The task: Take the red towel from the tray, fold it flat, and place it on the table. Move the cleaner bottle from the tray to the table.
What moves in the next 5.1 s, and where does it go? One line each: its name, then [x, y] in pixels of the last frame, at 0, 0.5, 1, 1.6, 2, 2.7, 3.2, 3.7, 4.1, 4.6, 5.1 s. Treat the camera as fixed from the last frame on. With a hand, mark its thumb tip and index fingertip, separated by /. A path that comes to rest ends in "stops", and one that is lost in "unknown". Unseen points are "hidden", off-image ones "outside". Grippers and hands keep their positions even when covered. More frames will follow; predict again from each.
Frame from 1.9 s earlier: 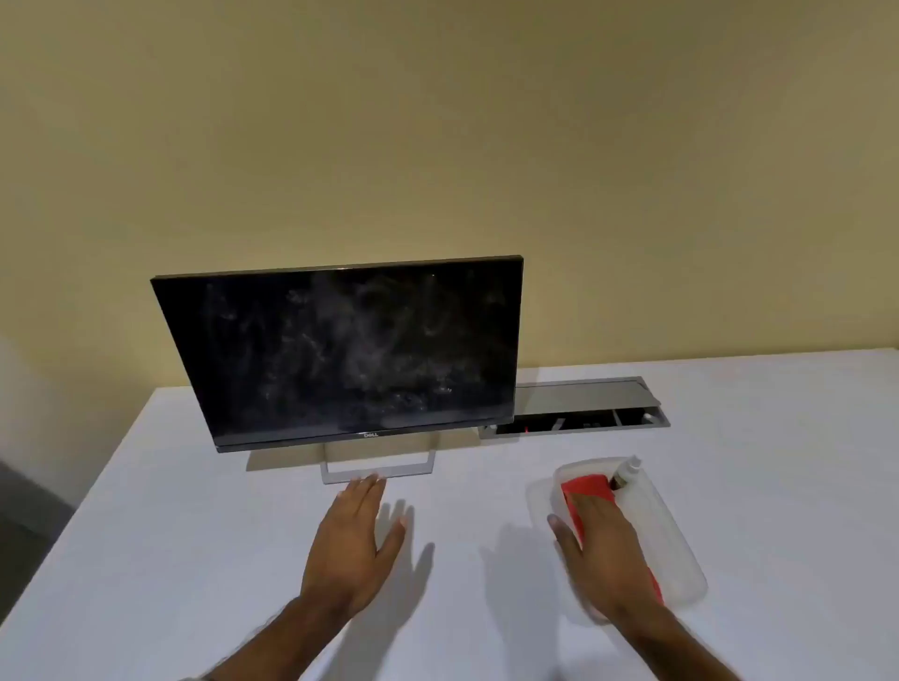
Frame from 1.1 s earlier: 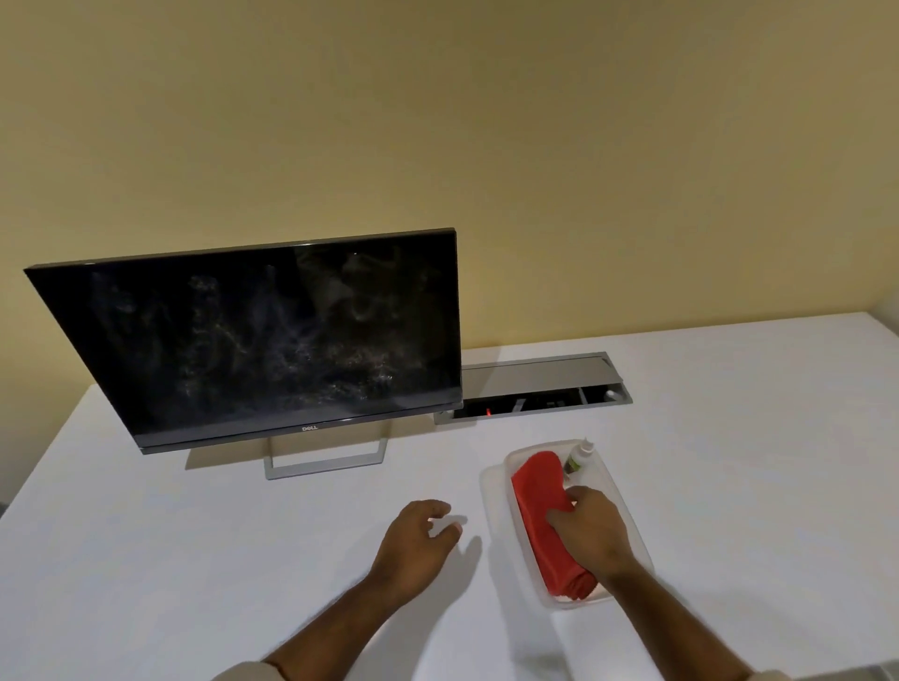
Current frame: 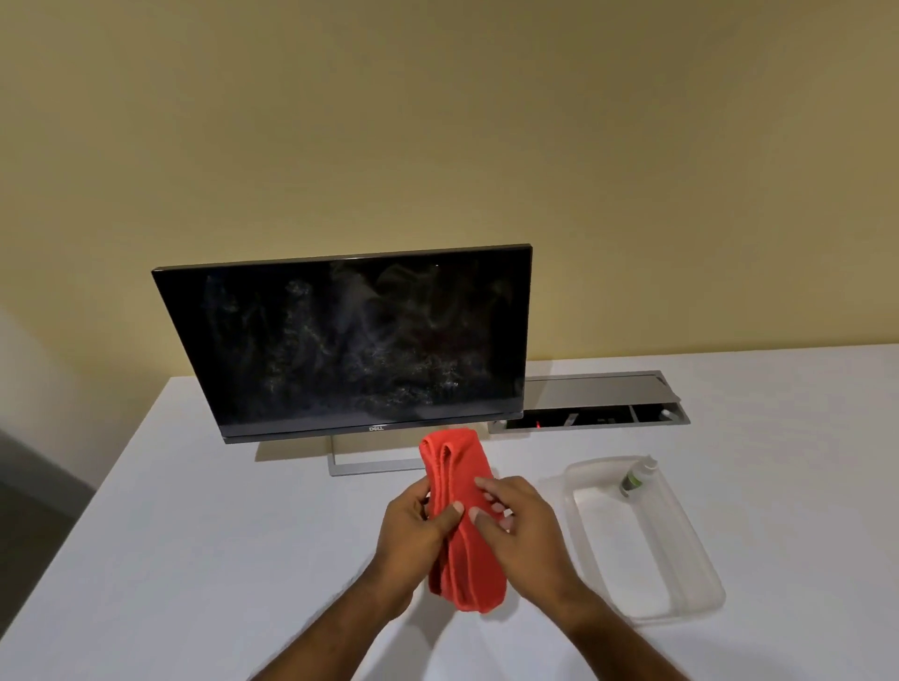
red towel: [464, 522] [427, 520] [424, 519] [440, 550] [441, 557] [443, 542] stops
small cleaner spray bottle: [638, 476] [638, 476] [638, 476] [638, 476] [638, 476] [638, 476] [636, 479] [634, 482] [624, 465] [536, 555] [538, 560]
left hand: [459, 504]/[466, 481] [432, 518]/[433, 473] [411, 521]/[403, 459] [401, 538]/[408, 505] [413, 577]/[399, 518] [422, 586]/[398, 524] stops
right hand: [472, 506]/[471, 474] [443, 506]/[421, 487] [431, 507]/[437, 454] [492, 528]/[476, 490] [463, 565]/[466, 514] [457, 583]/[472, 515] [609, 487]/[609, 459] [650, 471]/[648, 469] [642, 453]/[639, 448] [550, 548]/[541, 538] [528, 570]/[538, 531]

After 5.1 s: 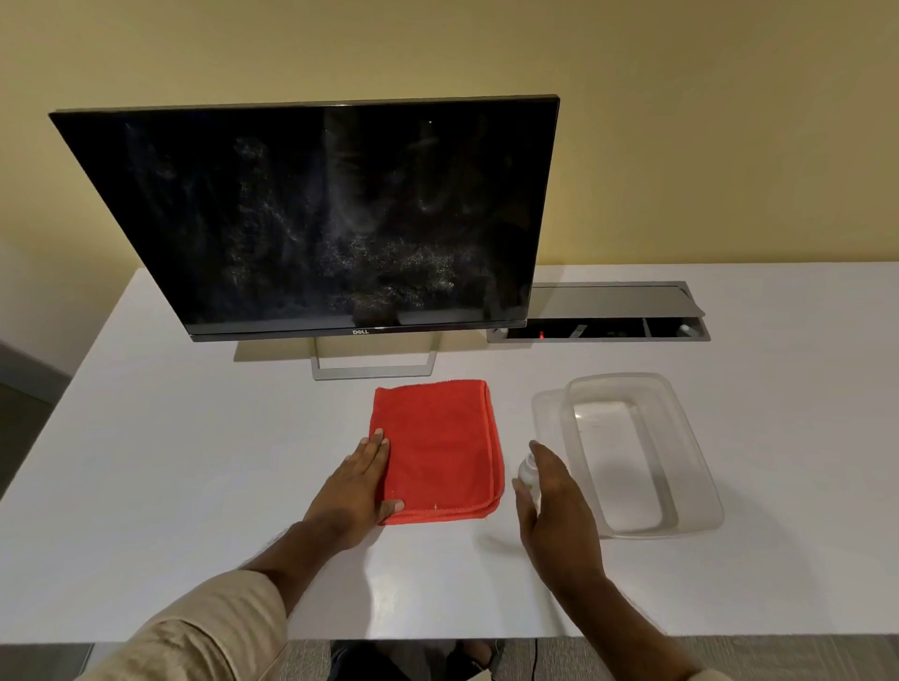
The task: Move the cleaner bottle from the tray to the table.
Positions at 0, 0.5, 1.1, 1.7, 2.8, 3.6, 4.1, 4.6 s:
small cleaner spray bottle: [530, 473] [523, 456] [487, 463] [498, 447] [513, 438] [538, 360] [549, 341] [555, 346]
left hand: [409, 495]/[385, 433] [408, 496]/[385, 433] [369, 475]/[346, 434] stops
right hand: [518, 483]/[532, 446] [509, 471]/[532, 420] [470, 470]/[479, 418] [485, 449]/[491, 407] [500, 442]/[510, 393] [545, 333]/[536, 343] [553, 328]/[565, 327] [559, 336]/[572, 332]

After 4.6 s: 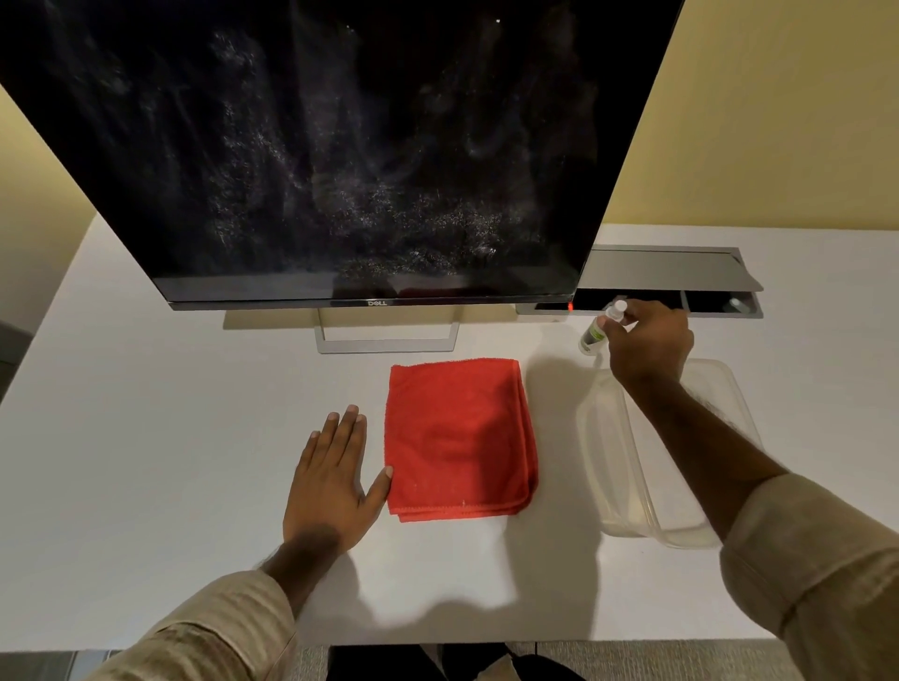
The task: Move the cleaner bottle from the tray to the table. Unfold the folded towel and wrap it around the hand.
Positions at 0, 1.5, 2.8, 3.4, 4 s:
red towel: [459, 440] [460, 447] [427, 426] [411, 434] [425, 409]
left hand: [387, 467]/[358, 418] [420, 457]/[405, 445] [368, 454]/[354, 366] [342, 391]/[346, 297] [359, 397]/[374, 273]
right hand: [609, 315]/[622, 310] [507, 470]/[514, 457] [500, 456]/[470, 375] [467, 428]/[373, 347] [442, 397]/[348, 374]

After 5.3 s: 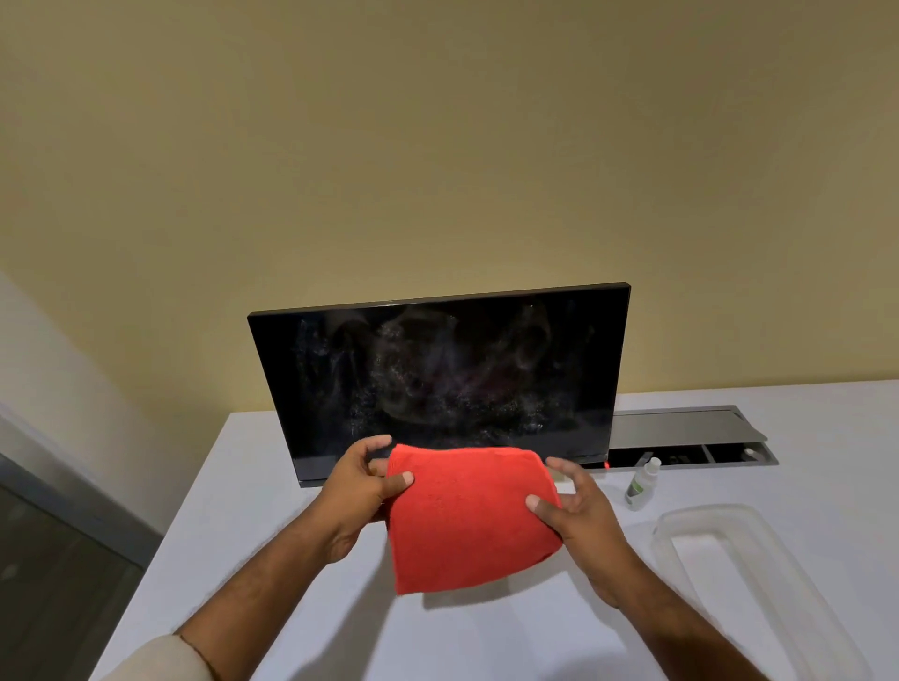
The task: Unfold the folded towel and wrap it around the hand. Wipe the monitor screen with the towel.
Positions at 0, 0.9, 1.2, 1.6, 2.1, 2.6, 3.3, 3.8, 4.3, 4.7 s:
red towel: [469, 515] [485, 516] [478, 521] [450, 541] [424, 494] [397, 465] [366, 344] [369, 342] [315, 373] [321, 338]
left hand: [413, 476]/[402, 444] [411, 521]/[436, 510] [404, 508]/[424, 503] [420, 465]/[440, 455] [418, 391]/[435, 377] [376, 353]/[380, 333] [247, 310]/[262, 302] stops
right hand: [525, 496]/[540, 465] [535, 531]/[526, 461] [537, 519]/[531, 504] [517, 525]/[501, 516] [448, 440]/[401, 462] [434, 402]/[383, 418] [355, 368]/[374, 332] [348, 353]/[364, 326] [307, 384]/[284, 350] [316, 348]/[303, 311]

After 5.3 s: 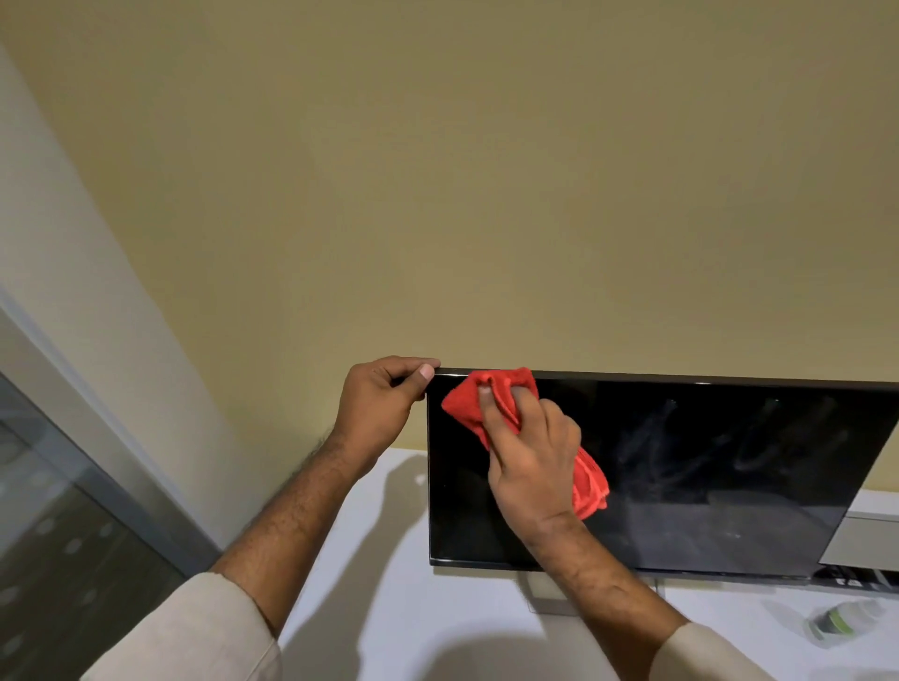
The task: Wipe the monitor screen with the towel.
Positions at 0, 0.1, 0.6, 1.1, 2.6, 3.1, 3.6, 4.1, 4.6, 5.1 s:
red towel: [506, 414] [487, 415] [505, 476] [499, 510] [561, 575] [558, 576] [567, 581] [582, 564] [545, 420] [546, 553]
right hand: [503, 428]/[490, 385] [481, 427]/[469, 385] [510, 497]/[479, 454] [469, 535]/[436, 496] [542, 606]/[498, 566] [537, 603]/[495, 567] [533, 594]/[500, 561] [544, 603]/[515, 546] [530, 436]/[529, 397] [517, 569]/[476, 539]

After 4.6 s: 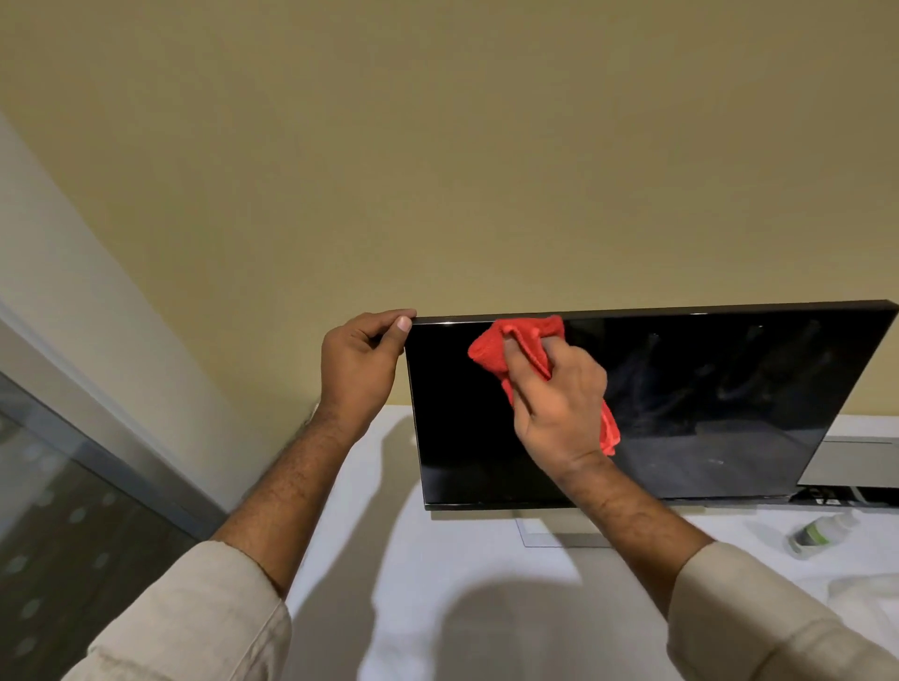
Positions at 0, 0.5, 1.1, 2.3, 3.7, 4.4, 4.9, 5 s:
red towel: [528, 359] [536, 488] [475, 353] [637, 363] [620, 395] [597, 510] [628, 540] [608, 541]
left hand: [402, 322]/[411, 310] [402, 320]/[411, 308] [403, 320]/[417, 310] [405, 317]/[416, 305] [512, 346]/[543, 304] [496, 355]/[541, 305] stops
right hand: [515, 376]/[511, 337] [509, 505]/[468, 480] [465, 360]/[463, 322] [639, 351]/[642, 339] [632, 411]/[615, 362] [554, 540]/[527, 501] [610, 553]/[597, 505] [588, 538]/[570, 495]

